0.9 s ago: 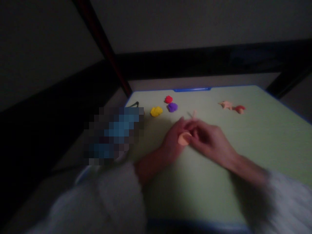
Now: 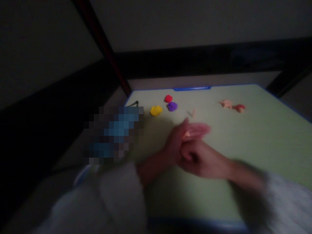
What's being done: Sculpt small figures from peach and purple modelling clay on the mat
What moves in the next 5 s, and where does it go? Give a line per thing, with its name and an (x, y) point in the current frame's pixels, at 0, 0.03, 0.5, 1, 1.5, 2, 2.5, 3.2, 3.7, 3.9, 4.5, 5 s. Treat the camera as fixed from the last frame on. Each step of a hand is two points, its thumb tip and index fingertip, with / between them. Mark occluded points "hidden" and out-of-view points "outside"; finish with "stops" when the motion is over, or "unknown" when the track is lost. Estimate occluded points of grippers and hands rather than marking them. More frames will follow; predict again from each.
peach clay mushroom cap: (187, 135) (187, 135) (184, 135) (183, 136) (188, 136) (179, 134) (183, 137) (185, 133) (186, 137) (184, 134) (187, 131) (186, 135)
left hand: (189, 118)/(206, 128) (189, 119)/(206, 128) (184, 117)/(196, 124) (184, 116)/(197, 121) (190, 117)/(208, 128) (179, 116)/(195, 117) (181, 118)/(198, 117) (185, 117)/(201, 126) (185, 116)/(200, 117) (185, 117)/(199, 119) (187, 120)/(204, 127) (184, 117)/(199, 120)
right hand: (182, 162)/(196, 163) (182, 163)/(196, 164) (189, 137)/(188, 136) (186, 137)/(190, 135) (184, 164)/(195, 164) (189, 138)/(193, 141) (186, 137)/(189, 134) (182, 159)/(191, 161) (190, 134)/(190, 137) (188, 134)/(191, 132) (182, 155)/(194, 156) (189, 133)/(192, 138)

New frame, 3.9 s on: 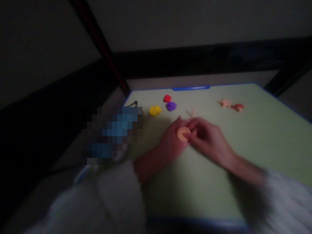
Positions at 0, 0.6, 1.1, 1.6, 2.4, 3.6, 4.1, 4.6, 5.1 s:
peach clay mushroom cap: (183, 134) (186, 131) (185, 134) (188, 134) (186, 133) (194, 123) (194, 123) (196, 125) (197, 126)
left hand: (184, 117)/(198, 119) (186, 119)/(203, 127) (183, 116)/(199, 119) (190, 122)/(209, 131) (183, 117)/(201, 120) (191, 123)/(191, 123) (193, 124)/(194, 127) stops
right hand: (188, 134)/(190, 132) (181, 155)/(194, 155) (188, 132)/(192, 137) (178, 158)/(191, 158) (185, 140)/(187, 141) (198, 118)/(197, 119) (200, 117)/(201, 122) (198, 121)/(199, 124) (198, 121)/(198, 125)

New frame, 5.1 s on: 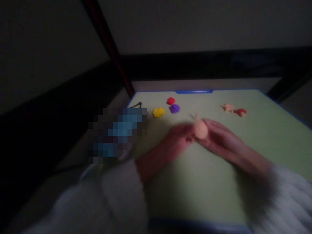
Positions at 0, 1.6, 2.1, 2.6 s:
right hand: (202, 124)/(202, 129) (203, 124)/(202, 129) (204, 124)/(202, 127) (199, 129)/(195, 131)

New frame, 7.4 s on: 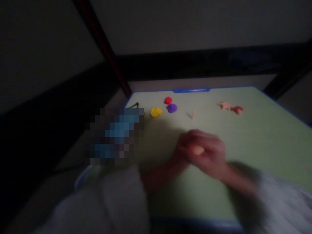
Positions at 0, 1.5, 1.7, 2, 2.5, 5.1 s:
peach clay mushroom cap: (196, 150) (190, 142) (189, 141) (188, 141) (187, 141) (189, 137)
left hand: (195, 146)/(182, 152) (188, 128)/(192, 130) (184, 126)/(190, 130) (181, 126)/(190, 130) (180, 125)/(191, 130) unknown
right hand: (181, 148)/(187, 158) (183, 149)/(180, 142) (182, 149)/(180, 139) (184, 149)/(181, 137) (184, 148)/(183, 139) (187, 145)/(186, 133)

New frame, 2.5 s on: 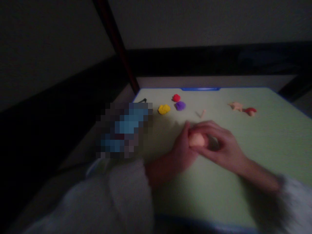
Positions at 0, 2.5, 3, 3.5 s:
right hand: (193, 147)/(192, 137) (196, 143)/(197, 132) (197, 142)/(199, 131) (198, 141)/(199, 132)

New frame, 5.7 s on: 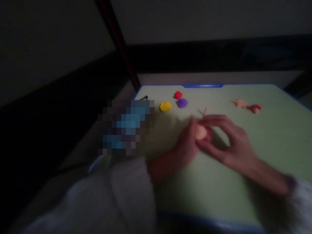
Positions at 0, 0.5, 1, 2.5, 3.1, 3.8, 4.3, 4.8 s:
peach clay mushroom cap: (200, 132) (203, 129) (203, 130) (217, 107) (208, 117) (206, 118) stops
small peach clay stem: (206, 110) (206, 110) (206, 110) (209, 120) hidden hidden hidden hidden
left hand: (192, 117)/(209, 131) (195, 116)/(211, 126) (195, 117)/(210, 127) (208, 128)/(207, 129) (206, 127)/(205, 128) (204, 127)/(205, 129) stops
right hand: (200, 140)/(199, 128) (205, 135)/(203, 127) (202, 137)/(202, 126) (222, 107)/(215, 103) (211, 122)/(204, 112) (208, 125)/(201, 115) stops

